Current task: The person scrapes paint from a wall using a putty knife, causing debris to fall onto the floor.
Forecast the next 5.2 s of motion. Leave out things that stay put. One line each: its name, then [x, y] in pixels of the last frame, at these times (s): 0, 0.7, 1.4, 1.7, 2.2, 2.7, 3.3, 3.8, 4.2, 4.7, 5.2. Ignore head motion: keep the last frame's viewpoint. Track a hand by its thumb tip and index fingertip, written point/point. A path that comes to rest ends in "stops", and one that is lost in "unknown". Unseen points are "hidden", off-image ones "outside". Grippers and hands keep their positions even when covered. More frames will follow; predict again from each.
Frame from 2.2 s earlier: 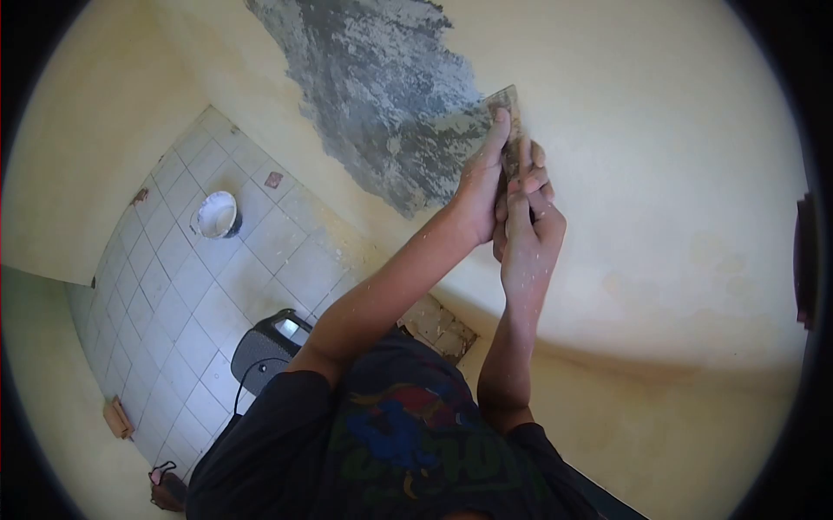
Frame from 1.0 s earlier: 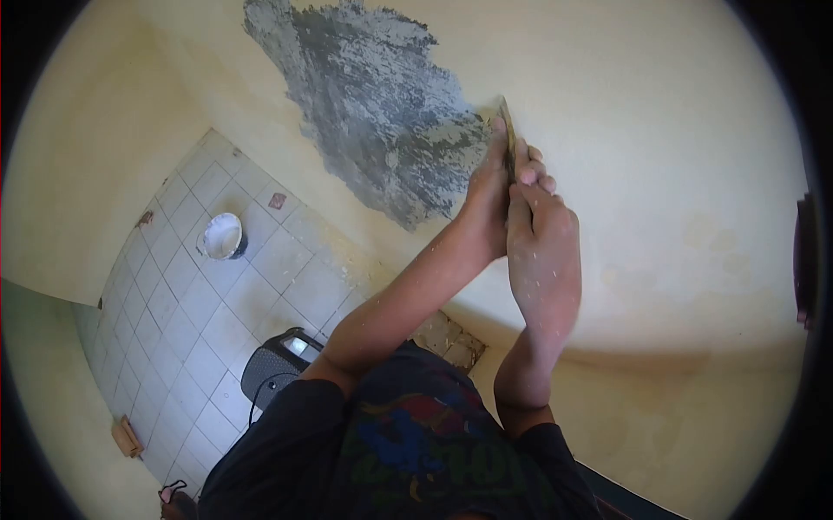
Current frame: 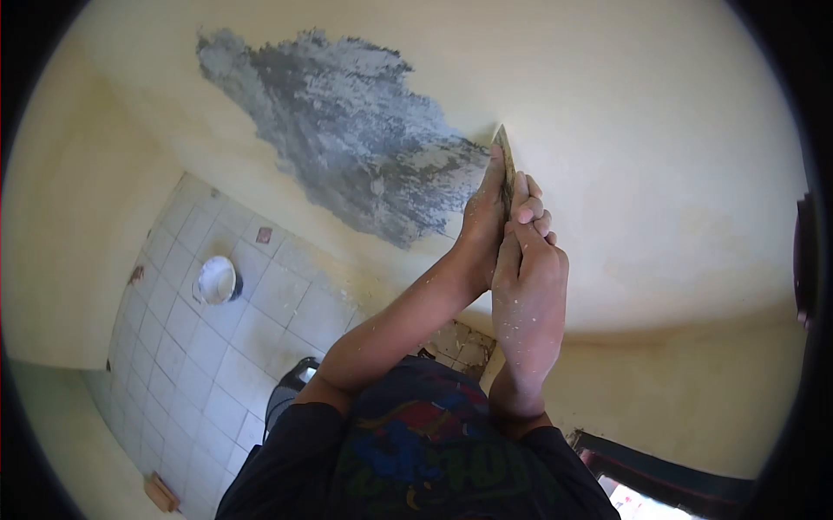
metal putty knife: [509, 169] [490, 161] [467, 155] [465, 158] [461, 144] [458, 145] [462, 145] [458, 131] [480, 126] [448, 102] [434, 108]
left hand: [501, 150]/[531, 190] [479, 151]/[518, 191] [454, 130]/[491, 166] [465, 139]/[482, 168] [458, 123]/[491, 151] [443, 129]/[476, 162] [458, 136]/[496, 167] [450, 120]/[487, 151] [455, 113]/[500, 147] [447, 101]/[497, 135] [418, 93]/[464, 120]
right hand: [513, 233]/[505, 229] [510, 215]/[510, 199] [480, 204]/[484, 196] [466, 204]/[472, 208] [474, 190]/[476, 162] [467, 185]/[458, 204] [479, 195]/[464, 184] [458, 183]/[470, 154] [480, 178]/[487, 160] [472, 154]/[478, 111] [444, 160]/[457, 152]

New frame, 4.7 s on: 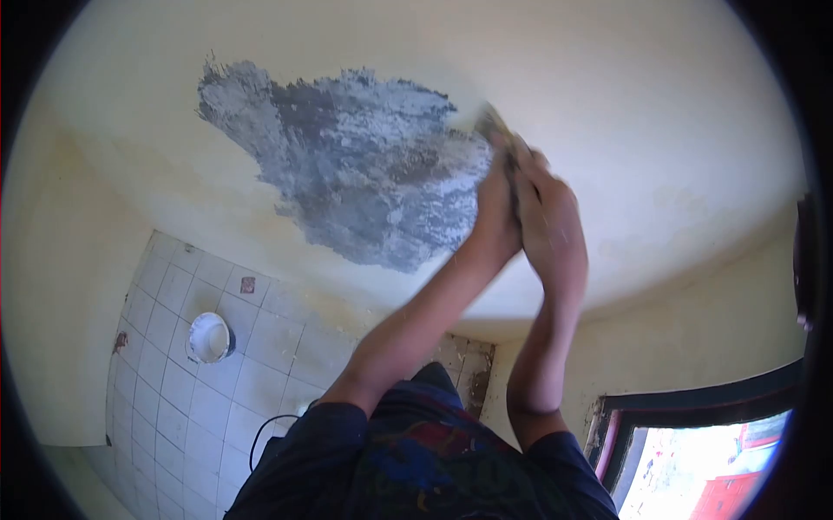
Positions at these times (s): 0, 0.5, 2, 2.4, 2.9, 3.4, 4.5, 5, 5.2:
metal putty knife: [505, 140] [491, 144] [519, 143] [502, 142] [515, 148] [461, 134] [500, 121] stops
left hand: [500, 139]/[540, 163] [474, 132]/[516, 153] [499, 126]/[542, 147] [480, 125]/[522, 141] [496, 137]/[534, 155] [458, 138]/[490, 150] [475, 102]/[522, 127] [487, 113]/[526, 132] [478, 110]/[519, 130]
right hand: [535, 179]/[529, 147] [509, 185]/[507, 177] [535, 176]/[524, 154] [527, 171]/[516, 151] [529, 178]/[518, 168] [491, 172]/[489, 172] [519, 154]/[513, 129] [525, 154]/[510, 147] [523, 163]/[510, 147]

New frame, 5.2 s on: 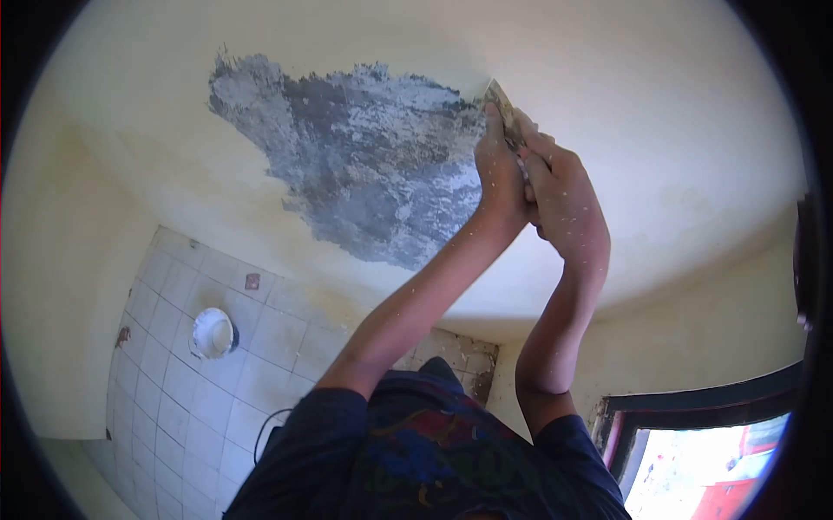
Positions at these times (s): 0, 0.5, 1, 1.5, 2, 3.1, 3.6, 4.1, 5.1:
metal putty knife: [510, 122] [489, 116] [489, 114] [496, 111] [478, 115] [504, 217] [512, 182] [518, 201] [513, 178]
left hand: [490, 106]/[530, 126] [465, 93]/[508, 114] [470, 101]/[507, 132] [478, 88]/[511, 122] [461, 100]/[498, 121] [497, 222]/[498, 239] [508, 175]/[523, 208] [510, 194]/[526, 226] [501, 169]/[520, 199]
right hand: [534, 158]/[521, 142] [503, 138]/[496, 106] [516, 149]/[510, 122] [515, 142]/[510, 105] [487, 139]/[480, 107] [508, 240]/[514, 219] [505, 220]/[519, 185] [517, 236]/[527, 201] [522, 216]/[530, 175]

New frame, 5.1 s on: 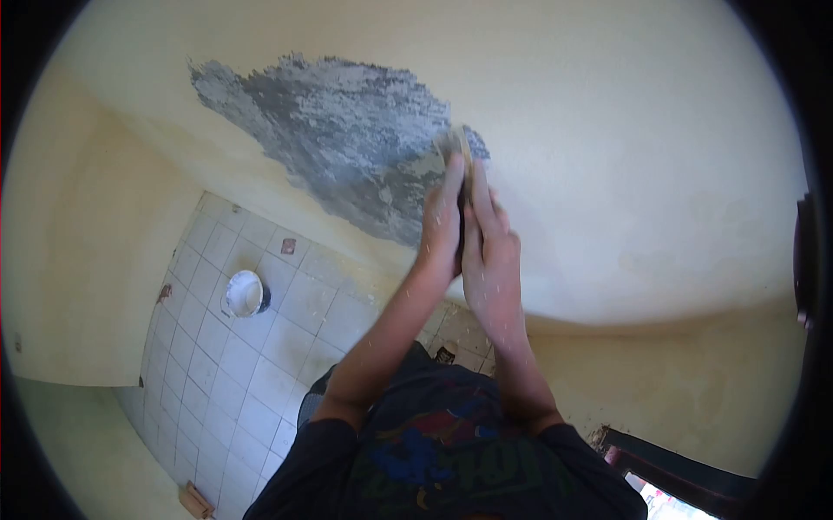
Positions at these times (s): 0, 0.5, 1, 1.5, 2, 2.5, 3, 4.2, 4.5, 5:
metal putty knife: [466, 165] [471, 179] [458, 139] [469, 149] [467, 147] [432, 97] [443, 109] [437, 92] [439, 91] [458, 138]
left hand: [450, 155]/[484, 192] [458, 163]/[489, 200] [446, 131]/[481, 169] [452, 128]/[496, 169] [444, 122]/[489, 163] [406, 80]/[465, 113] [429, 90]/[485, 129] [418, 76]/[467, 118] [424, 85]/[464, 132] [437, 114]/[474, 157]
right hand: [473, 216]/[484, 162] [475, 223]/[485, 176] [472, 189]/[473, 134] [483, 191]/[482, 135] [474, 194]/[474, 138] [451, 156]/[443, 96] [473, 162]/[469, 101] [451, 161]/[459, 98] [441, 161]/[456, 102] [453, 195]/[470, 142]

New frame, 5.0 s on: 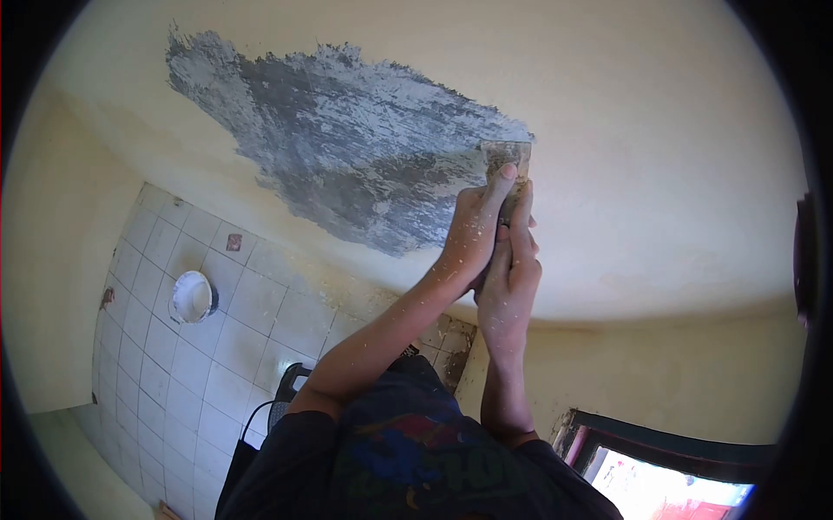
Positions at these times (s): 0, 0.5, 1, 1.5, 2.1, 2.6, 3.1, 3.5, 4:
metal putty knife: [517, 182] [510, 237] [513, 245] [511, 221] [507, 242] [522, 231] [512, 232] [521, 216] [513, 230]
left hand: [509, 160]/[526, 201] [505, 220]/[517, 256] [513, 230]/[524, 267] [510, 209]/[526, 253] [510, 229]/[518, 266] [518, 217]/[530, 250] [511, 221]/[520, 243] [513, 203]/[531, 240] [506, 216]/[518, 251]
right hand: [504, 235]/[525, 187] [505, 271]/[516, 240] [500, 272]/[509, 245] [510, 260]/[508, 244] [493, 280]/[490, 268] [519, 267]/[510, 263] [502, 273]/[496, 266] [508, 263]/[502, 256] [509, 266]/[509, 242]

